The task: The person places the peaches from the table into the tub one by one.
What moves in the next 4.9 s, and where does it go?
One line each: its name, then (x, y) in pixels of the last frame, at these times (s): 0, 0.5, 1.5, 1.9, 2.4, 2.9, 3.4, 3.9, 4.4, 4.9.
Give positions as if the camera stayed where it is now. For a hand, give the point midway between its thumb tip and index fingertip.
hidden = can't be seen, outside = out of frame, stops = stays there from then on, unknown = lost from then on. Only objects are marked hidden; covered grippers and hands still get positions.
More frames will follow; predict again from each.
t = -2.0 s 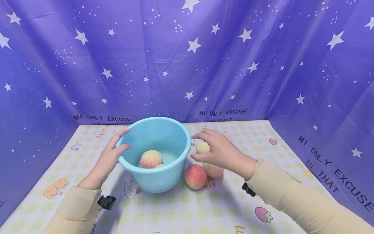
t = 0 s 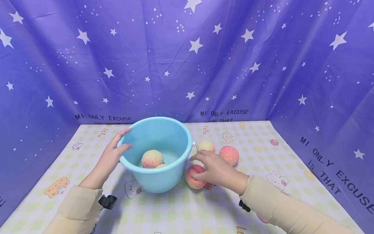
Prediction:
right hand: (196, 169) (197, 172) (193, 177) (194, 179) (193, 178) (193, 178) (194, 179) (194, 180) (193, 179) (196, 180)

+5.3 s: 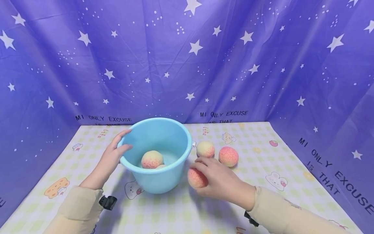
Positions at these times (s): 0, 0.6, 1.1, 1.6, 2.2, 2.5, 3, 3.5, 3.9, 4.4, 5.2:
pink and yellow peach: (198, 177) (203, 176) (202, 170) (201, 162) (200, 153) (198, 149) (191, 141) (186, 135) (180, 131) (170, 128) (162, 126)
right hand: (199, 179) (203, 177) (202, 172) (201, 164) (200, 154) (196, 150) (190, 141) (185, 136) (179, 132) (169, 129) (161, 125)

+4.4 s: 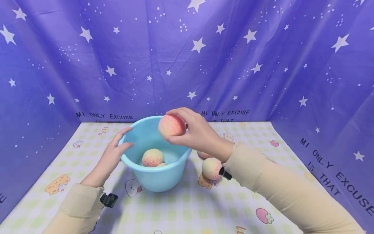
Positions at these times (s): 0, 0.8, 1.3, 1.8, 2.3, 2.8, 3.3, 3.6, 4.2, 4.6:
pink and yellow peach: (172, 127) (164, 125) (165, 126) (173, 159) stops
right hand: (170, 127) (163, 124) (163, 125) (165, 124) (169, 124) (175, 124) (186, 126) (191, 127) (198, 131) (202, 133)

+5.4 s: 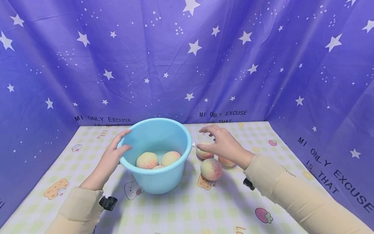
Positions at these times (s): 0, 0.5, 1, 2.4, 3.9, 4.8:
right hand: (203, 139) (204, 144) (204, 149) (208, 162) (209, 168) (209, 165)

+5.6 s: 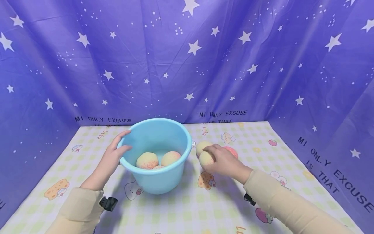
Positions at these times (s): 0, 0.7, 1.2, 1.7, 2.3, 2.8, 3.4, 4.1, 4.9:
pale yellow peach: (209, 160) (207, 156) (207, 152) (208, 148) (207, 143) (206, 138) (204, 131) (200, 127) (191, 125)
right hand: (209, 160) (207, 156) (208, 152) (207, 147) (207, 142) (207, 136) (203, 131) (199, 126) (191, 123)

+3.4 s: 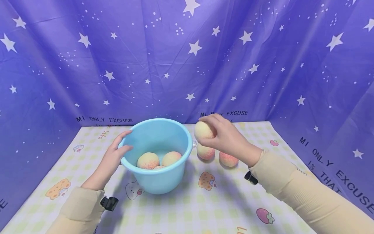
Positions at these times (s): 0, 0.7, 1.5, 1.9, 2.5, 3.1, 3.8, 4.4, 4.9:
pale yellow peach: (205, 131) (201, 128) (192, 125) (185, 124) (177, 124) (168, 127) (160, 127) (161, 146) (161, 146)
right hand: (204, 131) (200, 127) (191, 123) (185, 123) (176, 122) (166, 125) (159, 125) (161, 128) (166, 125)

